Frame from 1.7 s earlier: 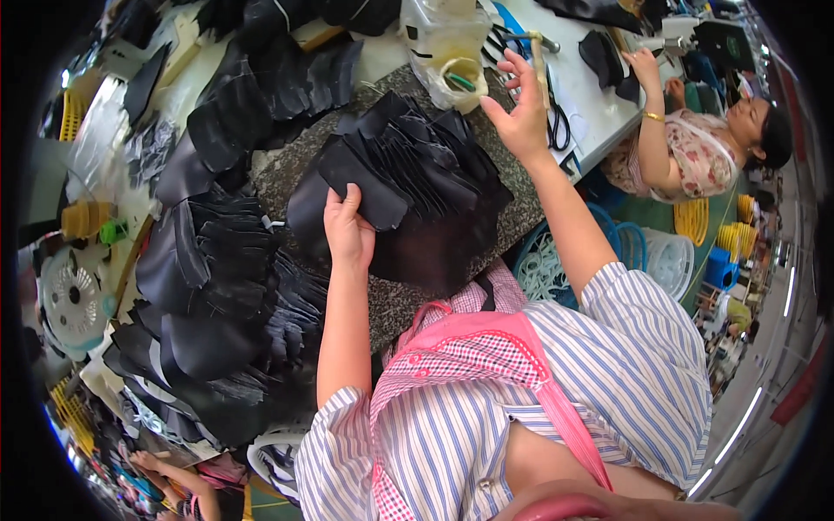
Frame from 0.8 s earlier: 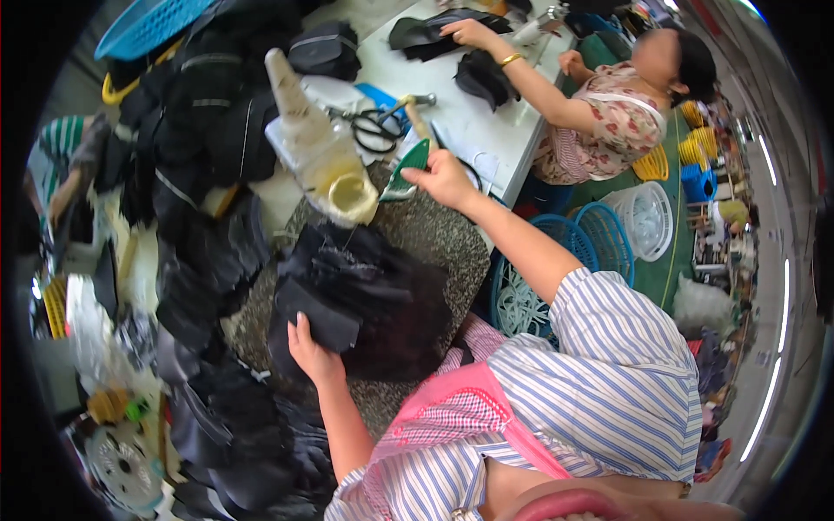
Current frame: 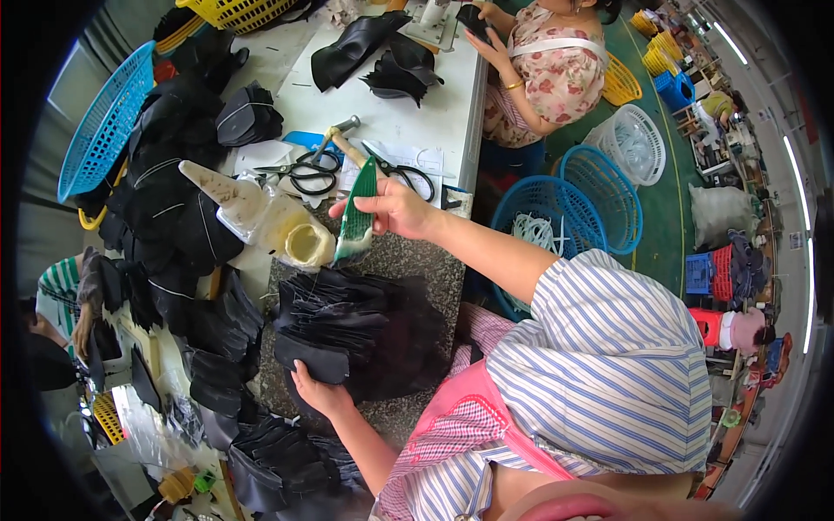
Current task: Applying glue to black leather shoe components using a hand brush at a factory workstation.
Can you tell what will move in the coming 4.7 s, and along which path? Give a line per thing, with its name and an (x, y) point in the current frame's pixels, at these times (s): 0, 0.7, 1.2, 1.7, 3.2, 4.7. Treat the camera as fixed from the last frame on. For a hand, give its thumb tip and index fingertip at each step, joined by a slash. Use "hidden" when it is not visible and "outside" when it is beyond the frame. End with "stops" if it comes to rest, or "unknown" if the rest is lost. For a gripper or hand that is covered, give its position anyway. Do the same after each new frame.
green glue brush: (358, 211) (310, 283) (274, 316) (316, 324) (292, 241) (296, 325)
black leather shoe piece: (309, 369) (315, 367) (307, 362) (311, 363) (182, 464) (219, 444)
black leather shoe piece: hidden hidden hidden hidden (294, 413) (301, 389)
left hand: (298, 363)/(297, 351) (304, 361)/(305, 347) (301, 343)/(302, 330) (303, 344)/(302, 329) (172, 462)/(169, 457) (304, 359)/(301, 343)
right hand: (357, 201)/(349, 206) (314, 262)/(299, 260) (287, 316)/(282, 311) (322, 317)/(320, 311) (297, 230)/(298, 225) (301, 324)/(301, 321)

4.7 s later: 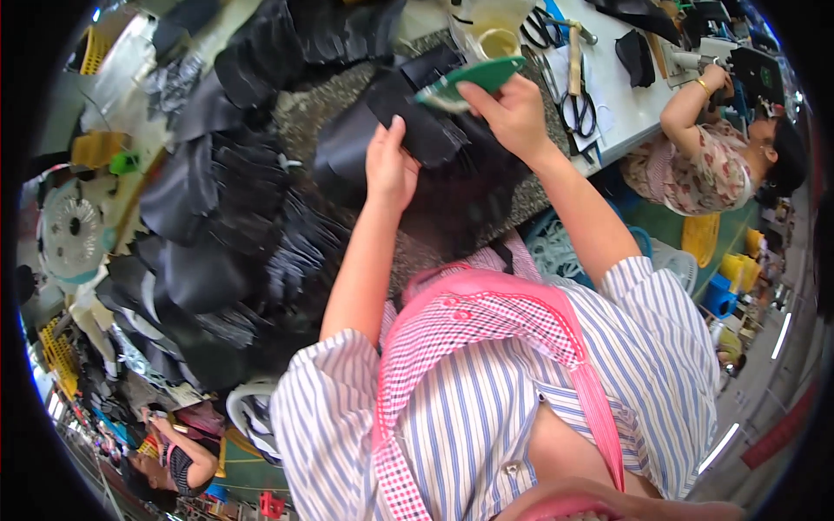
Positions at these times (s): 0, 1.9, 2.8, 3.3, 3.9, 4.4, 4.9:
green glue brush: (469, 82) (554, 37) (542, 46) (535, 71) (442, 114) (462, 115) (429, 75)
black leather shoe piece: (378, 133) (249, 106) (186, 134) stops
black leather shoe piece: hidden hidden (359, 155) (374, 161) (371, 152) (370, 155) (376, 162)
left hand: (398, 118)/(409, 105) (205, 115)/(207, 111) (385, 175)/(364, 160) (402, 154)/(391, 146) (387, 134)/(401, 125) (385, 140)/(397, 132) (397, 144)/(412, 138)
right hand: (465, 87)/(464, 87) (554, 35)/(552, 26) (539, 47)/(541, 44) (545, 63)/(534, 63) (449, 119)/(447, 114) (461, 125)/(457, 121) (428, 91)/(419, 79)

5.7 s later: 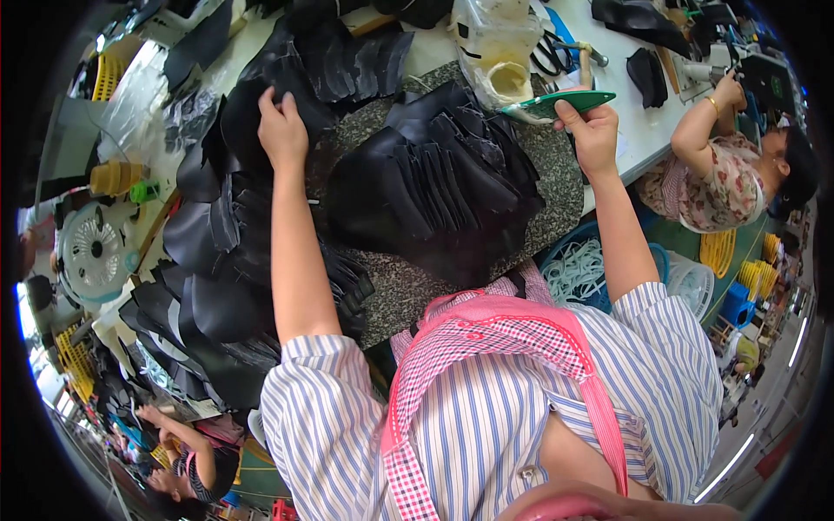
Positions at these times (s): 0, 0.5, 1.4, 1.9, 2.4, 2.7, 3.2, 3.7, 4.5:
green glue brush: (560, 104) (509, 133) (484, 147) (526, 164) (448, 91) (453, 78) (528, 76) (568, 102) (485, 174)
black leather shoe piece: (374, 193) (387, 194) (398, 175) (393, 179) (401, 187) (386, 196) (171, 139) (267, 120) hidden
black leather shoe piece: hidden hidden hidden hidden hidden hidden (375, 186) (369, 186) (398, 187)
left hand: (289, 95)/(272, 92) (420, 192)/(407, 182) (398, 170)/(406, 165) (398, 176)/(404, 168) (412, 177)/(422, 176) (390, 183)/(399, 181) (143, 145)/(141, 142) (401, 190)/(385, 178) (408, 167)/(421, 160)
right hand: (560, 104)/(558, 98) (511, 139)/(504, 131) (484, 155)/(483, 151) (522, 162)/(518, 162) (459, 103)/(446, 98) (458, 83)/(452, 76) (534, 77)/(537, 78) (569, 100)/(569, 100) (491, 173)/(483, 166)

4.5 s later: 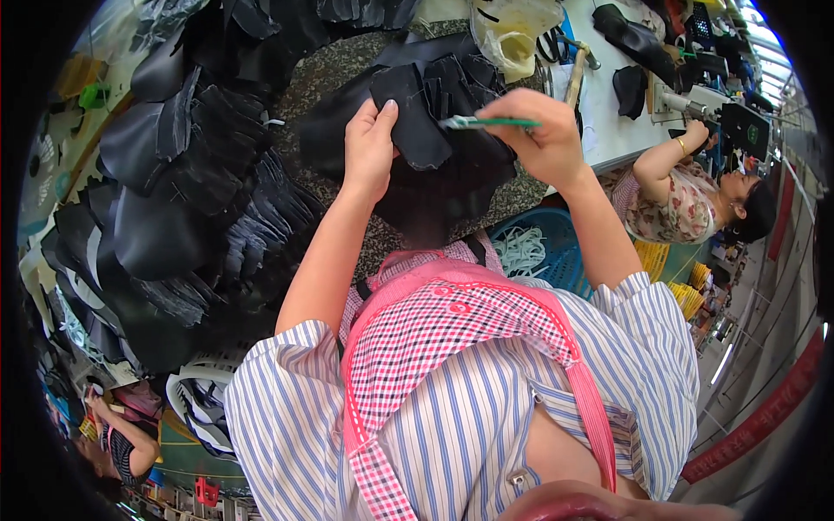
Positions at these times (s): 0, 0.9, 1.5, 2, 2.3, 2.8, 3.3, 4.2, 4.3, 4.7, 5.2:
green glue brush: (489, 122) (479, 109) (455, 107) (451, 105) (450, 90) (557, 63) (555, 71) (565, 87) (492, 95) (474, 93) (530, 106)
black leather shoe piece: (374, 125) (368, 116) (380, 131) (376, 136) (372, 132) (120, 47) (188, 40) (199, 38) stops
black leather shoe piece: hidden hidden hidden hidden hidden (347, 136) (347, 136) (385, 130) (384, 128) (389, 117) (376, 120)
left hand: (393, 104)/(407, 101) (382, 101)/(394, 96) (404, 113)/(415, 114) (408, 116)/(419, 122) (399, 117)/(413, 119) unknown
right hand: (494, 124)/(489, 114) (479, 117)/(480, 109) (465, 106)/(450, 100) (462, 100)/(449, 97) (462, 93)/(446, 88) (564, 61)/(558, 54) (556, 71)/(552, 66) (574, 83)/(569, 84) (498, 94)/(493, 92) (476, 98)/(478, 93) (531, 113)/(526, 108)

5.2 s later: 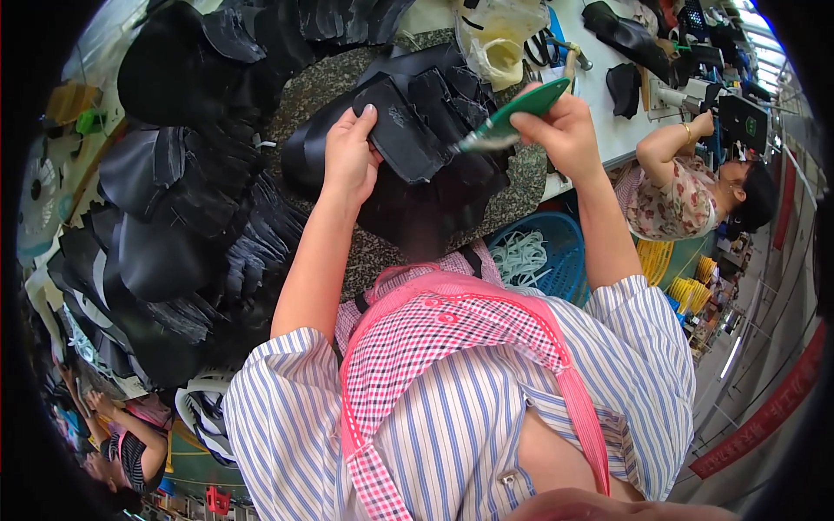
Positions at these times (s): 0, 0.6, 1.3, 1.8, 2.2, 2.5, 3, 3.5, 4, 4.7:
green glue brush: (515, 116) (455, 103) (550, 66) (538, 79) (536, 92) (516, 67) (560, 89) (495, 127) (456, 112) (457, 83)
black leather shoe piece: (365, 138) (371, 155) (215, 116) (178, 98) (191, 82) stops
black leather shoe piece: hidden hidden (342, 152) (342, 152) (349, 137) (366, 150) (388, 146) (363, 147) (362, 138) (377, 150)
left hand: (373, 106)/(386, 104) (395, 121)/(412, 123) (136, 93)/(148, 70) (182, 53)/(165, 45) (378, 169)/(353, 145) (399, 160)/(376, 146) (366, 133)/(368, 119) (362, 122)/(374, 114) (365, 113)/(376, 110) (399, 123)/(413, 119)
right hand: (515, 124)/(510, 119) (454, 114)/(456, 93) (554, 67)/(554, 62) (538, 83)/(537, 77) (539, 91)/(537, 86) (522, 66)/(528, 63) (565, 87)/(560, 93) (494, 130)/(491, 125) (456, 118)/(462, 115) (475, 78)/(453, 72)

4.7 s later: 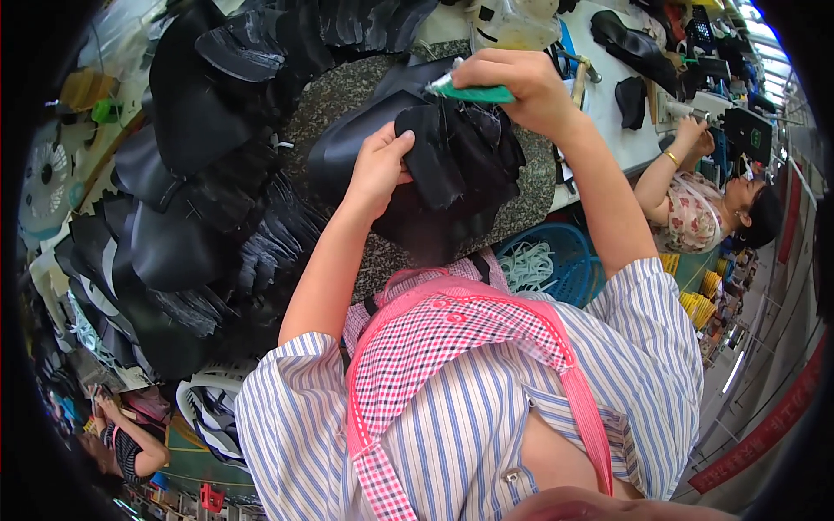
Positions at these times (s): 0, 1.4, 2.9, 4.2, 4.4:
green glue brush: (469, 91) (473, 120) (572, 89) (499, 92) (490, 76)
black leather shoe piece: (391, 154) hidden (200, 130) stops
left hand: (411, 128)/(425, 124) (130, 158)/(121, 151) (394, 148)/(385, 131) (422, 142)/(428, 134) (427, 144)/(433, 138)
right hand: (487, 87)/(466, 80) (482, 120)/(468, 114) (570, 88)/(568, 91) (498, 103)/(491, 89) (497, 98)/(491, 88)

